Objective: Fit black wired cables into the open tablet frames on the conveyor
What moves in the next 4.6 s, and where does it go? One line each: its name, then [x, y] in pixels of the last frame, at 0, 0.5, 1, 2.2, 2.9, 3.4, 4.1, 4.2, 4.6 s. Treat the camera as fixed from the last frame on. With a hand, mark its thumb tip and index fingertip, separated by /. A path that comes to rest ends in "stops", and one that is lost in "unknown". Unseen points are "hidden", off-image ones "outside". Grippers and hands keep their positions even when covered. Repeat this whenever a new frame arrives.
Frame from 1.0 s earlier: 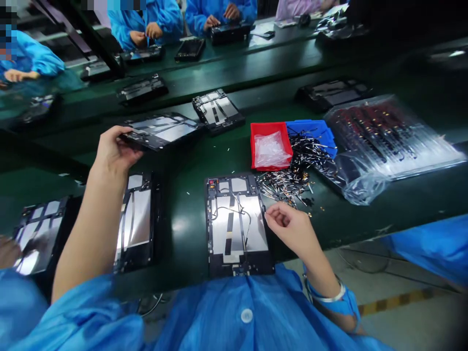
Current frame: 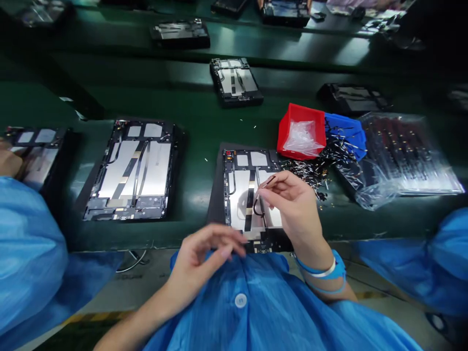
thin black cable: [259, 197] [251, 192] [253, 180] [256, 183] [248, 197] [235, 182] [233, 187] stops
left hand: [238, 246]/[245, 241] [257, 192]/[254, 198] [256, 179]/[255, 183] [248, 191]/[262, 186] [232, 192]/[248, 172] [210, 206]/[219, 195] [217, 212]/[226, 200] [220, 212]/[227, 200] [229, 217]/[229, 200]
right hand: [258, 190]/[266, 188] [255, 189]/[253, 191] [271, 172]/[262, 172] [268, 171]/[263, 180] [239, 193]/[244, 195] [233, 187]/[242, 187] [235, 186]/[240, 187] stops

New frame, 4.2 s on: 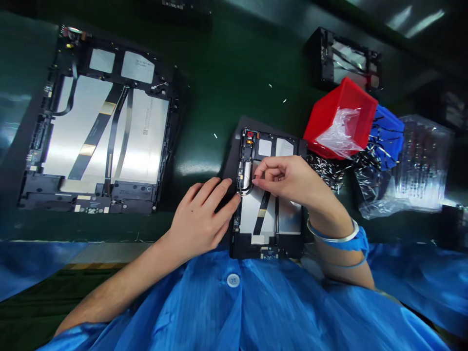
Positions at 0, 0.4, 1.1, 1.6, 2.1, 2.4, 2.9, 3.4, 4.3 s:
thin black cable: [250, 182] [250, 182] [252, 175] [253, 173] [254, 173] [245, 178] stops
left hand: [229, 213]/[238, 197] [240, 220]/[241, 197] [249, 220]/[251, 192] [250, 220]/[252, 194] [248, 224]/[259, 194] [232, 219]/[227, 184] [243, 202]/[247, 174] [249, 202]/[252, 173] [237, 227]/[233, 194]
right hand: [253, 182]/[258, 184] [254, 182]/[258, 185] [250, 170]/[254, 173] [260, 164]/[258, 158] [276, 176]/[265, 163] [297, 200]/[299, 184] [292, 200]/[288, 183] stops

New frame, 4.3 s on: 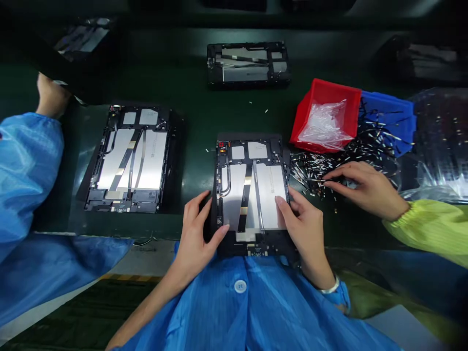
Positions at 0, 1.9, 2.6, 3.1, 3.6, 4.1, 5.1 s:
open black tablet frame: [252, 195] [97, 47] stops
open black tablet frame: [247, 63] [238, 68] [253, 50] [242, 195] [248, 199] stops
thin black cable: hidden [258, 164] [269, 159] [375, 121] [261, 184] [266, 179] [254, 175]
left hand: [222, 222]/[217, 194] [210, 54]/[204, 59] [241, 33]/[236, 26] [226, 242]/[228, 224] [225, 281]/[241, 278] [265, 186]/[277, 192] [253, 180]/[266, 152]
right hand: [277, 199]/[279, 185] [266, 164]/[260, 163] [275, 161]/[271, 159] [366, 134]/[367, 146] [267, 185]/[274, 186] [274, 173]/[266, 178] [258, 175]/[254, 179]

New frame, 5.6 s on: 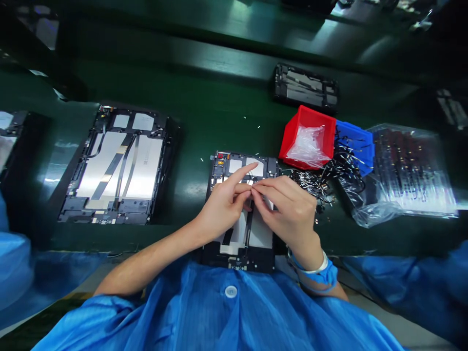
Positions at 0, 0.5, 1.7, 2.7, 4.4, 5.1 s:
open black tablet frame: [240, 210] [240, 210] [240, 210] [240, 210] hidden [68, 43]
open black tablet frame: [307, 88] [307, 88] [307, 88] [307, 88] [307, 88] [283, 69]
thin black cable: [251, 187] [248, 181] [222, 196] [224, 196] hidden hidden
left hand: [253, 194]/[259, 165] [255, 192]/[253, 163] [211, 209]/[214, 190] [219, 207]/[214, 189] unknown
right hand: [253, 191]/[249, 195] [265, 180]/[256, 176] [219, 199]/[217, 192] [226, 192]/[227, 194] [251, 195]/[247, 196] [255, 196]/[246, 197]

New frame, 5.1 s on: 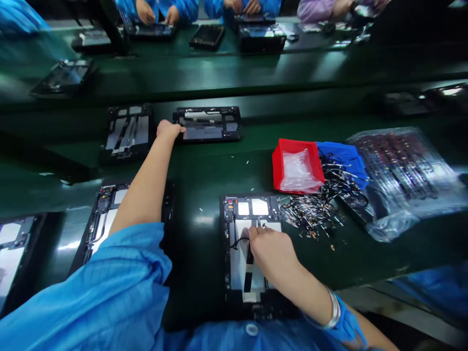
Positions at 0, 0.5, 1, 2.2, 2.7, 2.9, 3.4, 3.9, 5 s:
open black tablet frame: [226, 154] [234, 139] [245, 259] [259, 260] stops
thin black cable: [240, 240] [244, 250] [331, 269] [266, 242] [255, 247] [255, 245] [242, 250] [233, 261] [233, 249]
right hand: [261, 239]/[253, 240] [265, 248]/[260, 254] [333, 262]/[341, 264] [306, 204]/[297, 202] [261, 248]/[253, 251] [262, 242]/[257, 246] [259, 234]/[249, 234] [234, 254]/[236, 243] [236, 244]/[239, 245]

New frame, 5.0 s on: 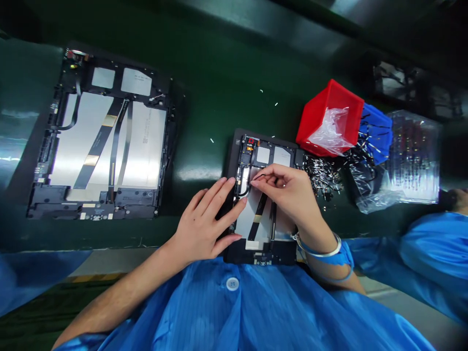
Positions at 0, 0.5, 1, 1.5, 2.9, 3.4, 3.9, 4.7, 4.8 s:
open black tablet frame: [265, 199] [265, 199] [265, 199] [265, 199] [273, 205] [255, 103] outside outside outside
thin black cable: [249, 183] [249, 181] [250, 178] [250, 175] [249, 184] [225, 52] hidden hidden hidden
left hand: [242, 233]/[245, 200] [244, 235]/[243, 205] [246, 236]/[246, 202] [244, 235]/[246, 202] [234, 235]/[235, 204] [207, 99]/[202, 90] outside [284, 183]/[293, 180] [287, 184]/[294, 176]
right hand: [251, 181]/[253, 182] [250, 180]/[251, 182] [260, 192]/[251, 182] [252, 165]/[254, 167] [290, 207]/[288, 191] [319, 194]/[297, 184] [389, 177]/[376, 175] [415, 145]/[405, 148] [386, 151]/[377, 155]

